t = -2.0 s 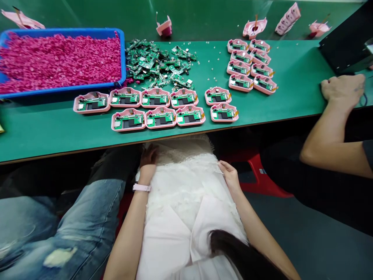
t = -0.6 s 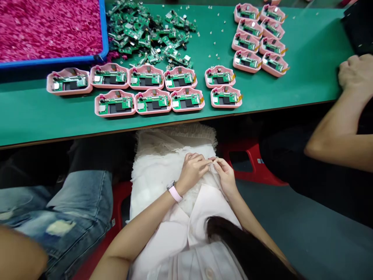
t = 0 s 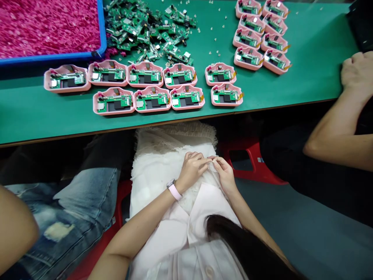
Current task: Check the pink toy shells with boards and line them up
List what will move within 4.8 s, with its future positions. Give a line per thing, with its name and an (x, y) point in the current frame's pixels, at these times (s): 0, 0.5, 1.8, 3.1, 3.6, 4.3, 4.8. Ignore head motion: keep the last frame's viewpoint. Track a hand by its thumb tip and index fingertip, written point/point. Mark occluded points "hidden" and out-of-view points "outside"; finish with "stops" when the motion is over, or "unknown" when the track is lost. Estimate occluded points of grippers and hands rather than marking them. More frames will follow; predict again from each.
left hand: (208, 164)/(213, 162) (206, 163)/(211, 162) (156, 183)/(159, 184) (150, 189)/(150, 177) (149, 190)/(149, 178) (157, 145)/(157, 142) (161, 139)/(158, 137)
right hand: (213, 162)/(212, 162) (215, 160)/(212, 160) (219, 156)/(213, 155) (158, 186)/(157, 188) (171, 171)/(173, 170) (195, 154)/(191, 152) (193, 150)/(189, 152)

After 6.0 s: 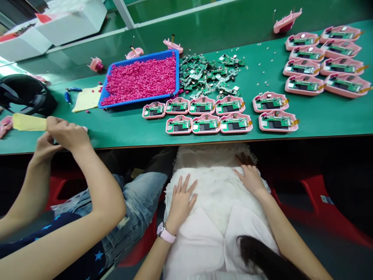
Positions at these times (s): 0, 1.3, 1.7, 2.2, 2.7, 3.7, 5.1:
pink toy shell with board: (270, 103) (270, 103) (270, 103) (270, 103) (270, 103) (270, 103) (272, 94)
pink toy shell with board: (278, 121) (278, 121) (278, 121) (278, 121) (278, 121) (278, 121) (270, 115)
left hand: (194, 195)/(197, 182) (191, 197)/(184, 180) (190, 193)/(184, 177) (189, 189)/(184, 174) (189, 189)/(184, 175) (223, 209)/(228, 200) unknown
right hand: (234, 169)/(237, 171) (212, 166)/(209, 161) (206, 160)/(207, 158) (204, 153)/(205, 150) (203, 156)/(204, 153) (230, 173)/(231, 168) (262, 108)/(256, 97)

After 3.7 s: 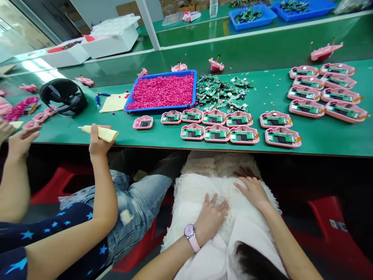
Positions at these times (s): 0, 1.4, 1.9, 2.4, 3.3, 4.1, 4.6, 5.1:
pink toy shell with board: (192, 116) (192, 116) (192, 116) (192, 116) (192, 116) (192, 116) (209, 116) (218, 115)
pink toy shell with board: (214, 117) (214, 117) (214, 117) (214, 117) (214, 117) (251, 118) (246, 118) (246, 118)
pink toy shell with board: (276, 120) (275, 113) (335, 103) (334, 91) stops
pink toy shell with board: (193, 132) (193, 132) (193, 132) (193, 132) (193, 132) (193, 132) (208, 134) (220, 131)
pink toy shell with board: (217, 135) (217, 135) (217, 135) (217, 135) (217, 135) (257, 136) (250, 135) (250, 135)
pink toy shell with board: (283, 138) (277, 130) (334, 116) (340, 106) stops
right hand: (236, 183)/(237, 179) (270, 123)/(265, 113) outside (303, 100)/(295, 95) (222, 122)/(217, 111) (217, 125)/(212, 115) (213, 130)/(204, 121) (170, 131)/(167, 120)

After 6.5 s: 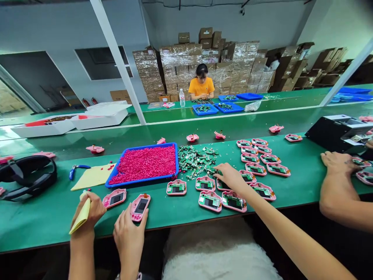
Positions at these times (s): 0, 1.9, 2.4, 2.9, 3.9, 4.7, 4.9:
pink toy shell with screen: (140, 207) (191, 200) (191, 200) (191, 200) (206, 229) (209, 234) (200, 232)
right hand: (215, 175)/(213, 170) (235, 196)/(227, 186) (287, 162)/(285, 162) (215, 221)/(212, 224) (204, 225)/(198, 225) (197, 225)/(196, 224) (194, 228)/(194, 227)

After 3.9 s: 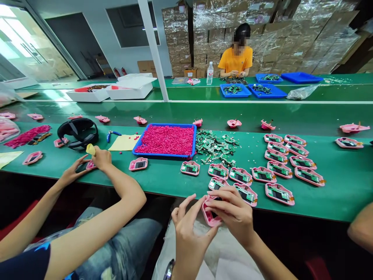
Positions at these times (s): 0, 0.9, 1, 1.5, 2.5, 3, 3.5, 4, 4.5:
pink toy shell with screen: (212, 211) (214, 215) (205, 210) (198, 209) (194, 209) (196, 209) (197, 209) (204, 211) (209, 215)
green circuit board: hidden hidden hidden hidden hidden hidden (235, 150) (208, 212) (211, 216)
right hand: (211, 206)/(205, 205) (203, 204)/(202, 202) (200, 204)/(200, 203) (226, 158)/(221, 150) (235, 152)/(233, 151) (237, 156)/(235, 152) (238, 158)/(238, 155) (222, 215)/(217, 207) (223, 218)/(219, 209)

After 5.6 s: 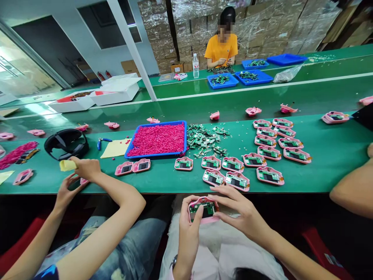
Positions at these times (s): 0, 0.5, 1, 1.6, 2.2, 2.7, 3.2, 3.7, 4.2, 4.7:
pink toy shell with screen: (203, 210) (203, 206) (187, 178) (193, 179) stops
pink toy shell with screen: (142, 166) (142, 166) (142, 166) (153, 163) (168, 180) (170, 181) (203, 196) (209, 202) (211, 202) (206, 201)
green circuit board: (202, 210) (203, 206) (187, 178) (193, 179) stops
left hand: (202, 205)/(199, 201) (200, 202)/(194, 196) (186, 176)/(183, 174) (162, 170)/(156, 164) (171, 187)/(161, 175) (169, 185)/(161, 178) (199, 203)/(194, 188) (212, 207)/(204, 191) (213, 209)/(205, 194) (212, 209)/(200, 192)
right hand: (216, 214)/(207, 199) (210, 205)/(206, 195) (223, 197)/(216, 193) (207, 177)/(201, 174) (187, 150)/(186, 151) (194, 149)/(191, 150) (191, 189)/(185, 186) (198, 194)/(192, 194) (198, 194)/(194, 197) (208, 198)/(200, 199)

